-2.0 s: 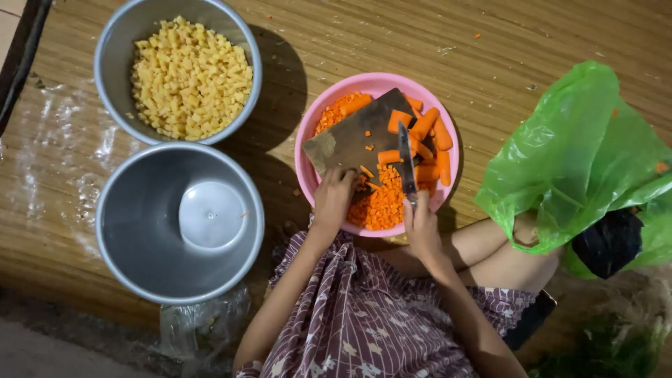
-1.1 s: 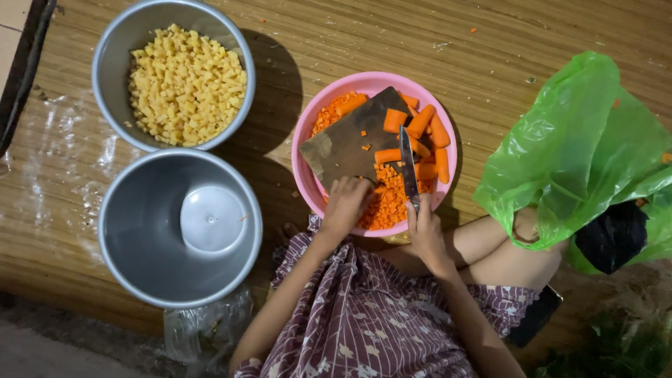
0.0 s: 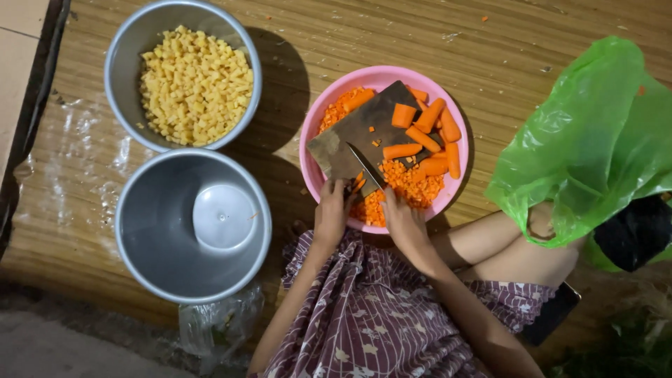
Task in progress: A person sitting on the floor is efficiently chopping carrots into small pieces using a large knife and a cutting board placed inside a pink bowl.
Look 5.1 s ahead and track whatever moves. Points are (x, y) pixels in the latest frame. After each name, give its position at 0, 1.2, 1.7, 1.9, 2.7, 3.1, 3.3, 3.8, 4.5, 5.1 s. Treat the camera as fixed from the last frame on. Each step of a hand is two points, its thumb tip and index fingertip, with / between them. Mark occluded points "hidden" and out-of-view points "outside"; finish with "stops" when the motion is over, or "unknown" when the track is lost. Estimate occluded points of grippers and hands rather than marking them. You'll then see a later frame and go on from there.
kitchen knife: (372, 172) (371, 172) (367, 172) (359, 174) (350, 172) (351, 171) (387, 175) (469, 197) (474, 189) (467, 184)
left hand: (357, 195)/(349, 185) (353, 185)/(345, 181) (352, 186)/(348, 186) (351, 180)/(343, 184) (348, 192)/(341, 189) (348, 193)/(341, 194) (351, 189)/(345, 179) (396, 201)/(386, 172) (416, 201)/(415, 189) (425, 201)/(422, 185)
right hand: (380, 206)/(386, 192) (380, 206)/(386, 193) (372, 206)/(377, 193) (369, 207)/(374, 196) (357, 204)/(364, 194) (359, 205)/(368, 191) (386, 209)/(396, 194) (458, 224)/(466, 221) (464, 216)/(467, 216) (461, 213)/(465, 212)

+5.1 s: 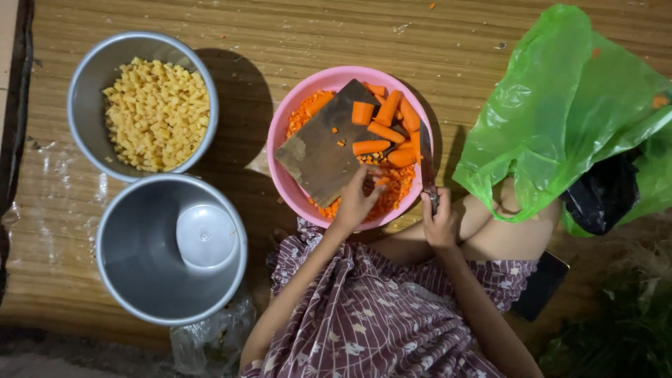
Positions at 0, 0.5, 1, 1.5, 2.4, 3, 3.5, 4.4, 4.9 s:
kitchen knife: (427, 166) (374, 175) (335, 170) (329, 169) (362, 164) (362, 166) (356, 170) (343, 179) (332, 173)
small carrot slivers: (379, 181) (335, 180) (330, 179) (326, 178) (322, 163) (323, 173) stops
left hand: (387, 188)/(382, 172) (340, 185)/(340, 181) (332, 186)/(329, 186) (329, 186)/(326, 182) (330, 165)/(311, 165) (321, 184)/(321, 176) (338, 188)/(324, 173) (322, 181)/(316, 181) (324, 184)/(320, 181)
right hand: (425, 194)/(430, 193) (380, 205)/(385, 196) (343, 200)/(347, 187) (343, 196)/(346, 186) (370, 194)/(375, 181) (370, 197)/(375, 186) (364, 199)/(370, 187) (351, 206)/(357, 194) (344, 202)/(348, 191)

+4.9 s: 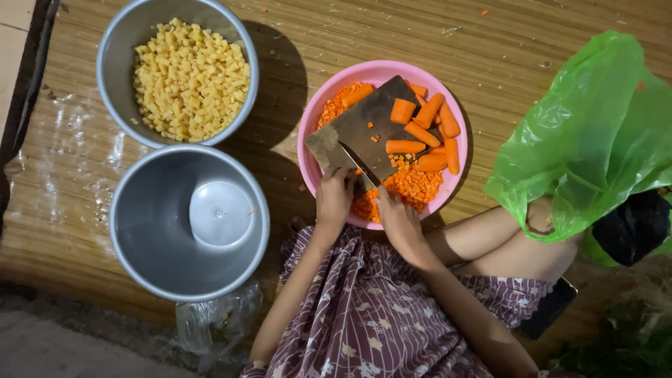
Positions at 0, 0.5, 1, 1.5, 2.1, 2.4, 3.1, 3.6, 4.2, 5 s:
kitchen knife: (363, 169) (357, 172) (354, 169) (398, 184) (457, 187) (453, 185) (452, 183) (454, 183) (454, 190) (342, 147)
short thick carrot chunk: (402, 111) (402, 111) (402, 111) (402, 111) (402, 111) (402, 111) (402, 111) (402, 111) (393, 134) (344, 173)
left hand: (356, 180)/(352, 177) (352, 180)/(350, 174) (352, 181)/(349, 179) (353, 176)/(349, 164) (385, 188)/(385, 165) (403, 194)/(400, 169) (433, 205)/(425, 187) (426, 211)/(425, 184) (404, 146)/(395, 125) (339, 176)/(329, 169)
right hand: (372, 201)/(377, 190) (367, 199)/(373, 186) (365, 199)/(370, 190) (405, 220)/(416, 203) (447, 216)/(449, 216) (446, 215)/(449, 215) (443, 215)/(447, 214) (446, 216)/(449, 216) (444, 219)/(447, 219) (358, 187)/(358, 164)

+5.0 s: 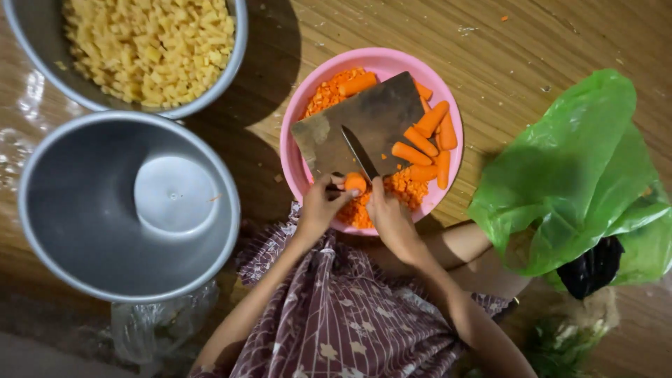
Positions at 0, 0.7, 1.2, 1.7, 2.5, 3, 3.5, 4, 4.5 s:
kitchen knife: (363, 160) (360, 161) (364, 166) (356, 162) (365, 177) (368, 190) (367, 186) (362, 175) (372, 178)
left hand: (359, 194)/(345, 181) (347, 187)/(336, 179) (352, 188)/(340, 181) (354, 191)/(343, 182) (362, 201)/(351, 192) stops
right hand: (374, 205)/(377, 181) (372, 210)/(376, 190) (377, 212)/(381, 194) (375, 181)/(379, 215) (380, 212)/(389, 195) (388, 234)/(383, 212) (383, 226)/(380, 216) (375, 209)/(384, 197) (382, 217)/(390, 199)

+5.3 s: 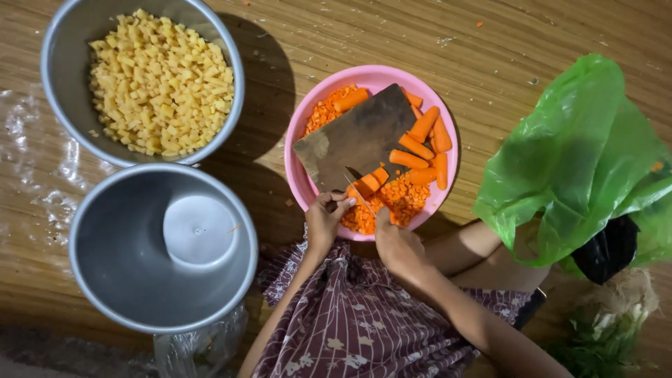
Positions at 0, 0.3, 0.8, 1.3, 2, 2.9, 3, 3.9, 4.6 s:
kitchen knife: (364, 190) (353, 185) (354, 187) (361, 199) (353, 182) (357, 195) (357, 193) (406, 191) (393, 202)
short thick carrot chunk: (361, 189) (360, 189) (361, 189) (361, 188) (365, 187) (367, 184) (368, 182) (371, 189) (375, 191)
left hand: (356, 201)/(346, 197) (355, 201)/(345, 197) (354, 201)/(345, 197) (352, 200)/(344, 195) (357, 201)/(348, 198) (358, 199)/(350, 198) (359, 199)/(351, 200) (361, 204)/(357, 183) (368, 204)/(378, 178)
right hand: (385, 234)/(378, 228) (375, 217)/(370, 209) (379, 217)/(381, 206) (383, 235)/(378, 224) (378, 216)/(376, 199) (379, 230)/(377, 223) (379, 226)/(376, 217) (414, 230)/(426, 212) (399, 235)/(407, 224)

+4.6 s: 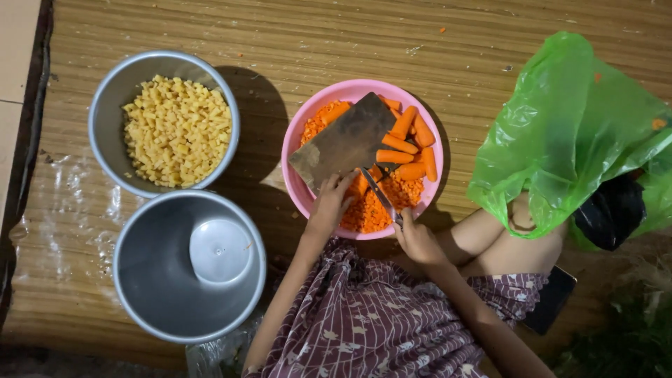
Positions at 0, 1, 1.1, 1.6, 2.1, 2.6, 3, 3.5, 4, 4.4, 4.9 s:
kitchen knife: (381, 196) (372, 191) (370, 190) (350, 188) (346, 188) (334, 186) (334, 181) (328, 188) (327, 186) (319, 191) (320, 186)
short thick carrot chunk: (357, 186) (331, 187) (330, 185) (337, 190) (336, 192) (332, 192) (334, 192) (329, 195) stops
left hand: (352, 200)/(357, 174) (344, 203)/(319, 175) (337, 196)/(320, 177) (344, 206)/(327, 182) (341, 205)/(325, 187) (333, 196)/(322, 191) (333, 199)/(323, 194) (328, 200)/(318, 194) stops
right hand: (391, 227)/(399, 216) (383, 217)/(389, 203) (382, 218)/(388, 204) (368, 225)/(366, 202) (361, 224)/(363, 204) (354, 220)/(350, 209) (356, 217)/(352, 204) (350, 221)/(346, 212) (348, 214)/(346, 204) (343, 220)/(342, 209) (343, 209)/(344, 201)

